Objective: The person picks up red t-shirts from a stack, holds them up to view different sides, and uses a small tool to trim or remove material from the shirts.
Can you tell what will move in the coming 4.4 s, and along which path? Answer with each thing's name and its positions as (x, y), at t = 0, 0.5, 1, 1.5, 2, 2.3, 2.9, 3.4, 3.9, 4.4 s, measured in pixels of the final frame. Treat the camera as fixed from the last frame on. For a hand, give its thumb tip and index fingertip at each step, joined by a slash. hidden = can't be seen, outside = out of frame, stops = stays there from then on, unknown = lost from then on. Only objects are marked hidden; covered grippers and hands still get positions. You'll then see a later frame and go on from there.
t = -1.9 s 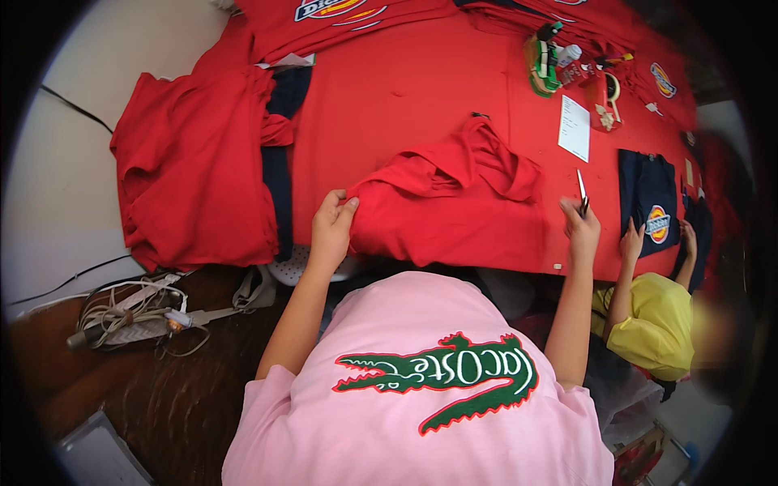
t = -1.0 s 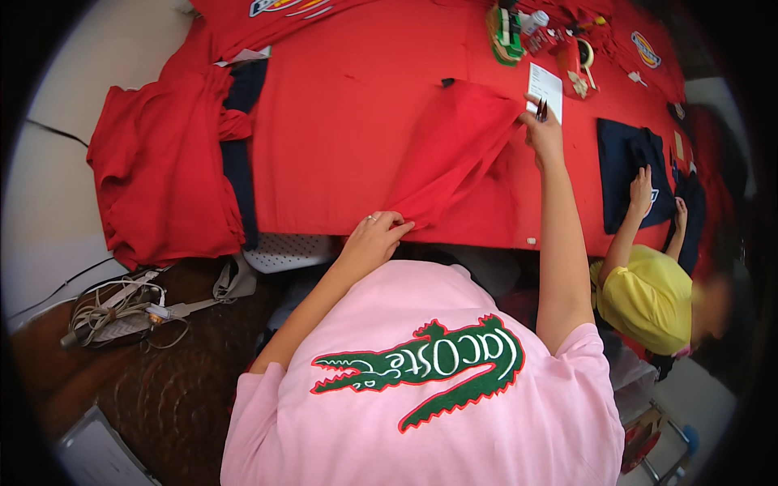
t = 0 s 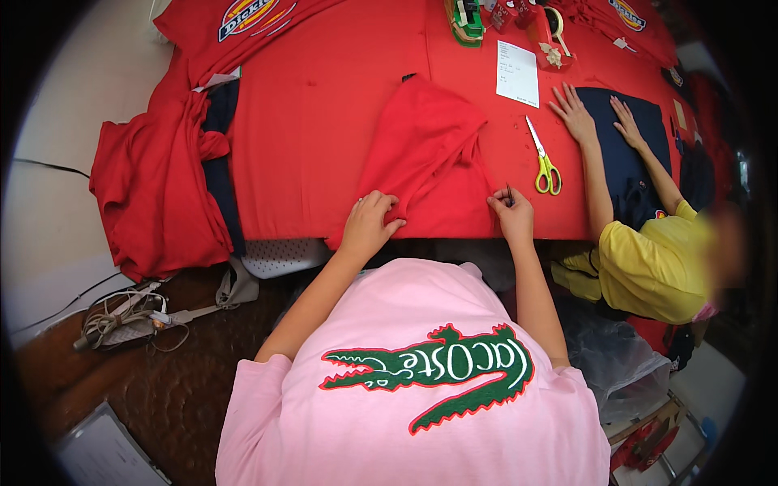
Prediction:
red sleeveless Dickies t-shirt: (428, 164) (384, 175) (398, 167) (392, 163) (360, 176) (359, 177) (360, 175) (346, 177) (349, 180) (343, 171)
small blue thread snips: (509, 197) (507, 198) (503, 200) (505, 201) (451, 251) (470, 220) (463, 221) (392, 169) (331, 162) (348, 130)
left hand: (401, 219)/(394, 201) (276, 174)/(273, 173) (417, 83)/(428, 79) (376, 42)/(400, 44) (251, 173)/(269, 163) (263, 211)/(277, 201) (349, 353)/(359, 355) (322, 322)/(331, 319) (326, 337)/(333, 335) (335, 154)/(330, 141)
right hand: (491, 200)/(498, 198) (492, 198)/(498, 199) (485, 196)/(496, 190) (487, 196)/(496, 188) (443, 254)/(446, 246) (458, 221)/(460, 215) (452, 223)/(456, 217) (381, 178)/(385, 162) (321, 168)/(327, 162) (334, 138)/(335, 144)

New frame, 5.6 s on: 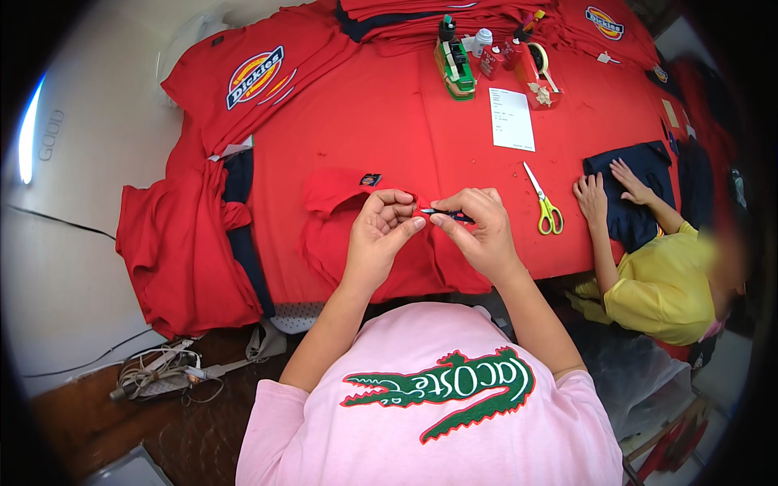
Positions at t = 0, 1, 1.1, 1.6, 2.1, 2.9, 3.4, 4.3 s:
red sleeveless Dickies t-shirt: (407, 243) (430, 231) (419, 233) (381, 175) (398, 179) (377, 184) (370, 171) (381, 162)
small blue thread snips: (447, 215) (497, 259) (518, 238) (511, 92) (493, 249) (528, 226) stops
left hand: (419, 221)/(406, 198) (355, 258)/(352, 246) (323, 246)/(320, 234) (261, 139)/(254, 133) (315, 261)/(314, 253) (387, 281)/(381, 254) (269, 239)/(269, 238) (251, 217)/(256, 221)
right hand: (438, 221)/(443, 207) (483, 261)/(493, 253) (501, 235)/(509, 226) (488, 88)/(491, 79) (496, 249)/(490, 240) (479, 237)/(472, 230) (549, 196)/(542, 196) (528, 170)/(519, 169)

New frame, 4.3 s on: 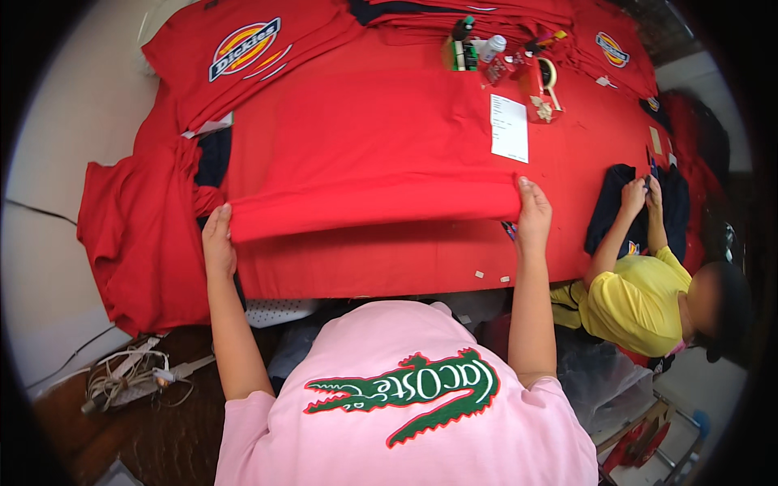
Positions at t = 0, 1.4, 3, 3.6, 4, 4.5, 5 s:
red sleeveless Dickies t-shirt: (377, 158) (376, 183) (367, 247) (328, 264) (390, 200) (349, 71) (392, 210)
left hand: (226, 206)/(231, 211) (352, 314)/(348, 310) (341, 262)/(347, 227) (338, 394)/(378, 370) (138, 348)/(149, 320) (63, 294)/(42, 281) (108, 310)/(68, 273)
right hand: (523, 181)/(514, 179) (421, 179)/(419, 181) (436, 257)/(397, 258) (472, 400)/(448, 390) (625, 262)/(634, 242) (704, 184)/(693, 146) (726, 127)/(716, 121)

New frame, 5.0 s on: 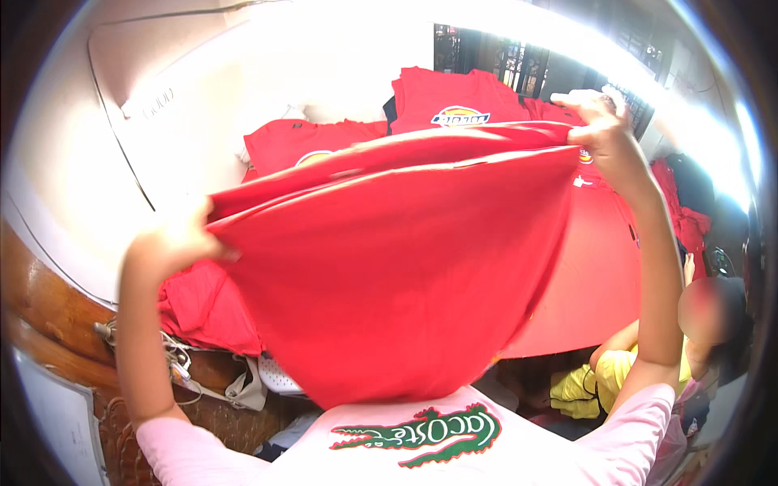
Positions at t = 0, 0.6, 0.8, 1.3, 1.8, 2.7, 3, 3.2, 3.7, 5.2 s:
red sleeveless Dickies t-shirt: (395, 261) (389, 228) (387, 267) (382, 274) (383, 275) (387, 273) (392, 280) (388, 284) (390, 287) (405, 288)
left hand: (219, 243)/(200, 213) (303, 314)/(289, 288) (313, 348)/(313, 336) (312, 330)/(316, 315) (340, 356)/(341, 354) (281, 338)/(280, 332) (303, 369)/(301, 366) (301, 357)/(298, 355) (314, 364)/(305, 367) (380, 287)/(379, 281)
right hand: (582, 134)/(578, 138) (529, 279)/(530, 274) (494, 332)/(489, 328) (464, 329)/(464, 320) (467, 334)/(466, 327) (501, 316)/(498, 307) (502, 345)/(497, 341) (505, 332)/(503, 327) (489, 360)/(490, 354) (505, 311)/(509, 310)

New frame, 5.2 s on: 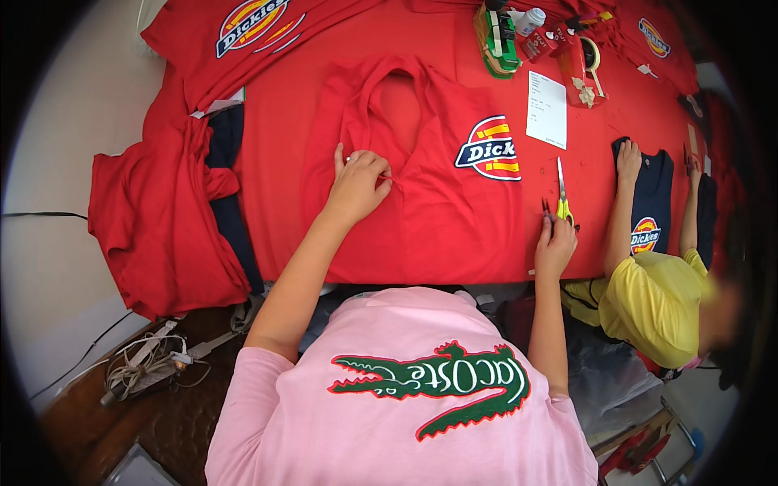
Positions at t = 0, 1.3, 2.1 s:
red sleeveless Dickies t-shirt: (419, 176) (412, 197) (413, 191)
small blue thread snips: (547, 216) (428, 194) (431, 187)
left hand: (384, 182)/(383, 172) (395, 204)/(385, 181) (397, 201)/(390, 179)
right hand: (548, 220)/(552, 218) (415, 200)/(416, 190) (417, 195)/(419, 184)

